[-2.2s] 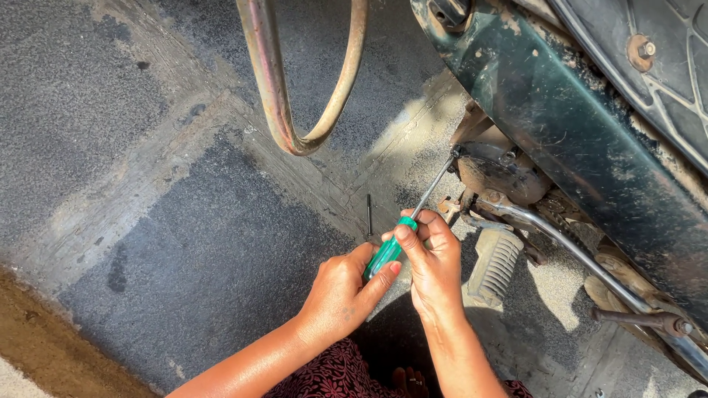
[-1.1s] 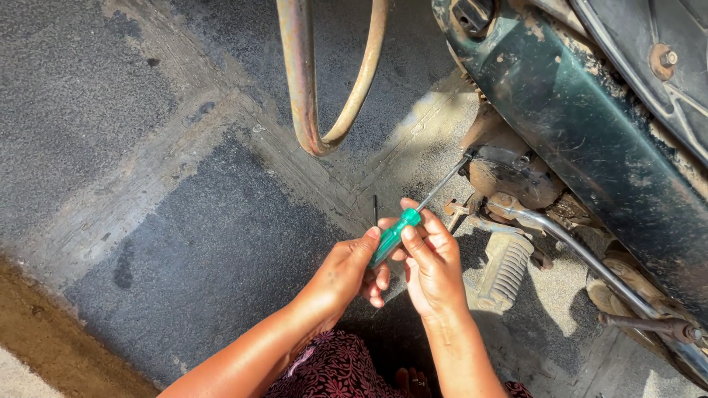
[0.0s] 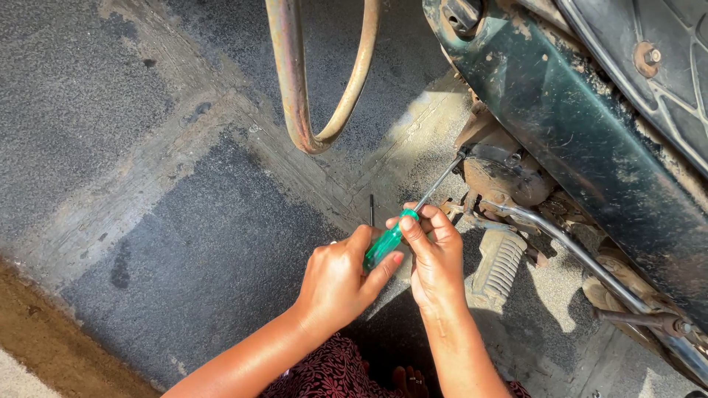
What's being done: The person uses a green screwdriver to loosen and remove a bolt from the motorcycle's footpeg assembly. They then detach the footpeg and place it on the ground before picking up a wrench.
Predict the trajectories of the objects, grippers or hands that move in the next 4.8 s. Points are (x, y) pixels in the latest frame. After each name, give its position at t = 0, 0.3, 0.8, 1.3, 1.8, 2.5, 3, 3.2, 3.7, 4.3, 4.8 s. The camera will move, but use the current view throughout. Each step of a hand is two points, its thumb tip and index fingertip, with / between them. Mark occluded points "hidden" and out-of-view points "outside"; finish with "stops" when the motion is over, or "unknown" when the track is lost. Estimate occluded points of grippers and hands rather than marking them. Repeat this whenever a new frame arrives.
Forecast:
left hand: (397, 255)/(375, 248) (373, 230)/(394, 255) (382, 240)/(383, 250) (388, 247)/(382, 249) (390, 245)/(387, 245) (384, 241)/(385, 250) (376, 238)/(388, 258) (392, 253)/(383, 244) (391, 254)/(376, 250) (391, 253)/(370, 253) (379, 236)/(373, 245)

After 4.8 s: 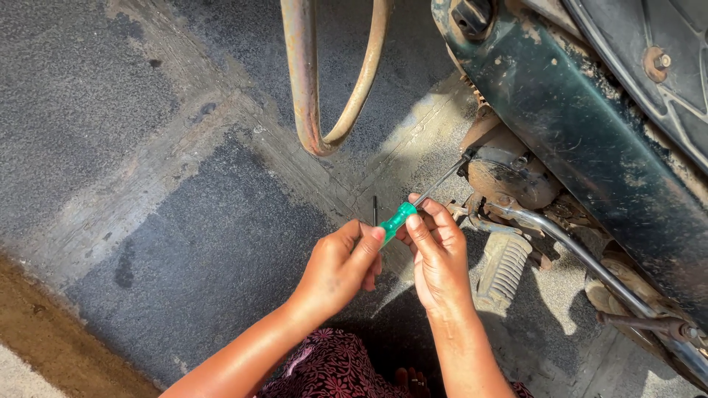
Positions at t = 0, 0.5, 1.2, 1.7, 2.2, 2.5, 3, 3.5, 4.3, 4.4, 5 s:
green-handled screwdriver: (409, 209) (410, 214) (374, 211) (364, 216) (361, 217) (361, 215) (358, 213) (355, 212) stops
long black bolt: (466, 158) (466, 158) (466, 158) (481, 156) (474, 158) (475, 161) (462, 178) (438, 197) (392, 220) (392, 220) (386, 219)
left hand: (382, 235)/(376, 243) (384, 244)/(375, 253) (363, 243)/(369, 258) (351, 248)/(358, 261) (349, 248)/(355, 262) (349, 247)/(355, 262) (346, 245)/(352, 260) (343, 245)/(351, 256) stops
right hand: (412, 218)/(413, 198) (410, 220)/(410, 204) (455, 184)/(441, 177) (481, 162)/(465, 160) (468, 160)/(458, 171) (474, 164)/(461, 172) (448, 196)/(443, 203) (425, 225)/(420, 230) (390, 241)/(391, 241) stops

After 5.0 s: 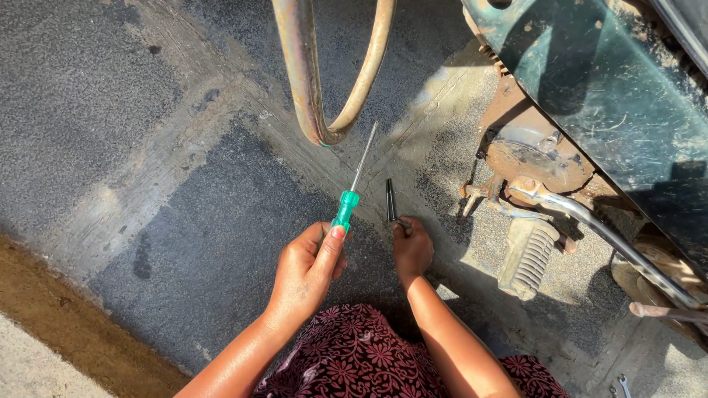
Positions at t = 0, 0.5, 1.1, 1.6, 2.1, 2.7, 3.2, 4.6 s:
green-handled screwdriver: (351, 197) (369, 205) (426, 222) (414, 224) (467, 278) (520, 264) (547, 262) (546, 251)
long black bolt: (393, 203) (392, 200) (399, 190) stops
left hand: (341, 231)/(349, 242) (361, 237)/(354, 260) (410, 255)/(397, 254) (405, 254)/(396, 267) (404, 267)/(395, 255) (539, 281)/(497, 219) (527, 269)/(506, 224) (539, 280)/(511, 227)
right hand: (396, 226)/(403, 221) (396, 220)/(394, 218) (440, 212)/(421, 202) (424, 218)/(409, 208) (458, 278)/(455, 262) (513, 277)/(521, 252) (537, 277)/(551, 253) (544, 264)/(561, 246)

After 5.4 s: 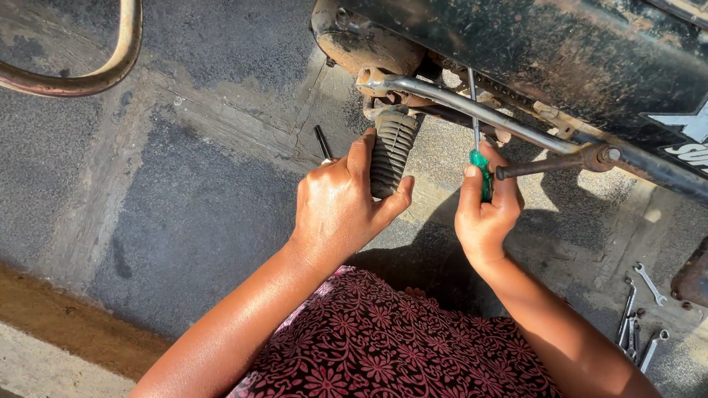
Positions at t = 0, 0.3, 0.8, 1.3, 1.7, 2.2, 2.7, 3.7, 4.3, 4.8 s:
green-handled screwdriver: (477, 153) (478, 158) (520, 199) (496, 159) (491, 156) (493, 155) (485, 155) (479, 160) (454, 159) (453, 156)
left hand: (410, 182)/(365, 133) (412, 181)/(367, 131) (406, 183)/(361, 140) (406, 180)/(362, 137) (408, 177)/(361, 134) (408, 175)/(362, 138) (401, 174)/(358, 134) (393, 204)/(345, 148) (429, 233)/(426, 232) (445, 215)/(429, 214)
right hand: (471, 169)/(480, 148) (466, 177)/(475, 155) (515, 214)/(522, 185) (489, 173)/(492, 154) (484, 170)/(488, 153) (484, 173)/(492, 149) (479, 167)/(489, 144) (489, 164)/(470, 155) (460, 145)/(451, 146) (456, 150)/(448, 148)

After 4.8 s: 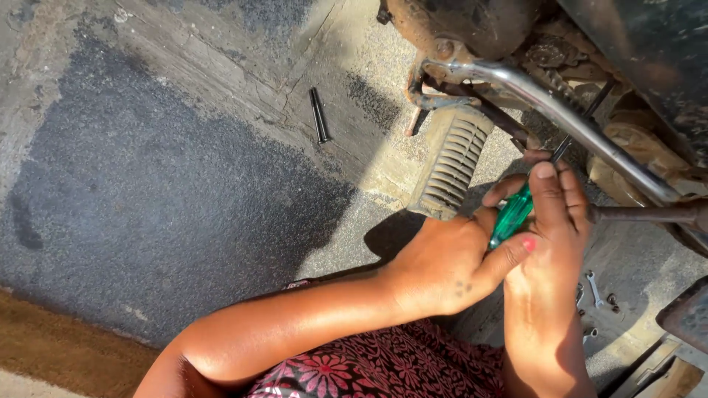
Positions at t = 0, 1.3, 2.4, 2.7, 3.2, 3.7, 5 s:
green-handled screwdriver: (542, 175) (543, 161) (541, 168) (540, 168) (535, 173) (525, 170) (526, 167)
left hand: (527, 249)/(488, 235) (530, 191)/(522, 213) (522, 197)/(523, 223) (510, 185)/(524, 223) (506, 177)/(513, 228) (516, 224)/(490, 214) (498, 234)/(486, 213)
right hand: (544, 167)/(528, 160) (551, 162)/(518, 165) (562, 164)/(516, 155) (544, 159)/(514, 171) (541, 173)/(514, 158) (517, 183)/(516, 179) (522, 183)/(509, 180)

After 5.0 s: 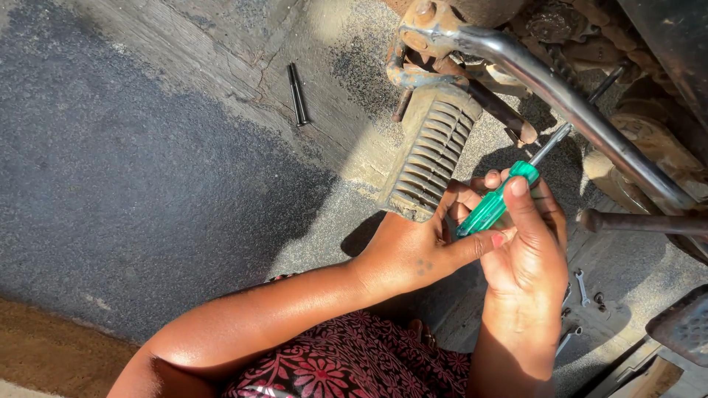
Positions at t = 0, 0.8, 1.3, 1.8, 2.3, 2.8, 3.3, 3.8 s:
left hand: (496, 240)/(484, 216) (495, 242)/(471, 218) (468, 211)/(476, 239) (465, 210)/(469, 235) (481, 227)/(471, 243) (488, 233)/(469, 242) (500, 254)/(471, 255) (483, 225)/(483, 253)
right hand: (523, 185)/(509, 181) (526, 188)/(504, 173) (529, 187)/(499, 170) (529, 186)/(511, 160) (532, 195)/(517, 168) (545, 190)/(521, 161) (534, 200)/(528, 180) (543, 201)/(525, 179)

